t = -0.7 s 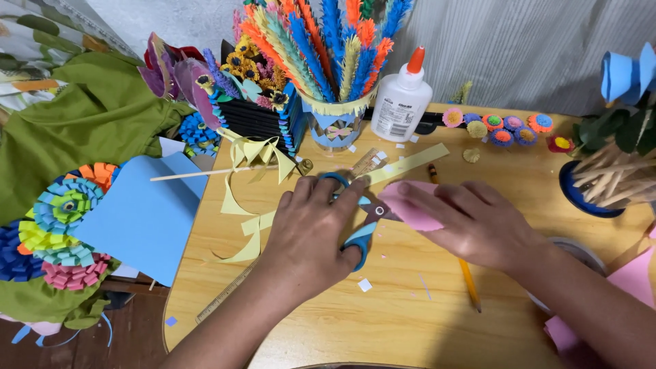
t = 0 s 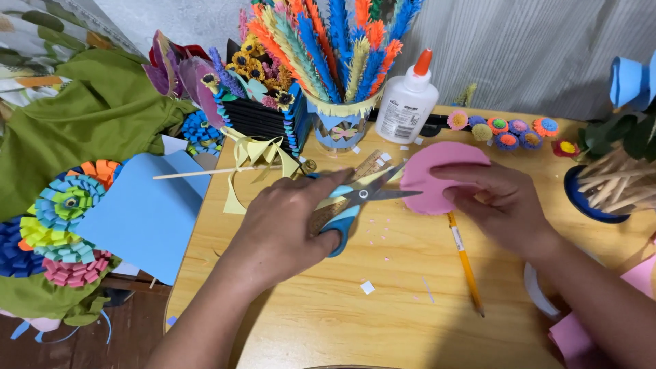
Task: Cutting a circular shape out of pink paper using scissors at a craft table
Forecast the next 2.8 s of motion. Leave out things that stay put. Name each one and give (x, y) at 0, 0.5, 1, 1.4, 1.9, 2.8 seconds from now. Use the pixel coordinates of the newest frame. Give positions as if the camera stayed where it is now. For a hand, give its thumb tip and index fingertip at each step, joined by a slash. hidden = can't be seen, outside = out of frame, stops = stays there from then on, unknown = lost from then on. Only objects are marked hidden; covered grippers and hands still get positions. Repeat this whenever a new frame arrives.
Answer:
blue-handled scissors: (360, 196) (368, 200) (367, 201) (368, 200) (367, 177) (365, 198)
pink paper circle: (444, 178) (432, 199) (432, 200) (433, 199) (410, 194) (436, 192)
left hand: (334, 235)/(353, 168) (338, 238)/(359, 179) (339, 241)/(360, 181) (338, 236)/(360, 179) (349, 221)/(355, 162) (338, 241)/(358, 177)
right hand: (450, 194)/(439, 173) (443, 211)/(428, 193) (444, 212)/(430, 194) (444, 210)/(427, 194) (423, 267)/(409, 188) (441, 210)/(431, 189)

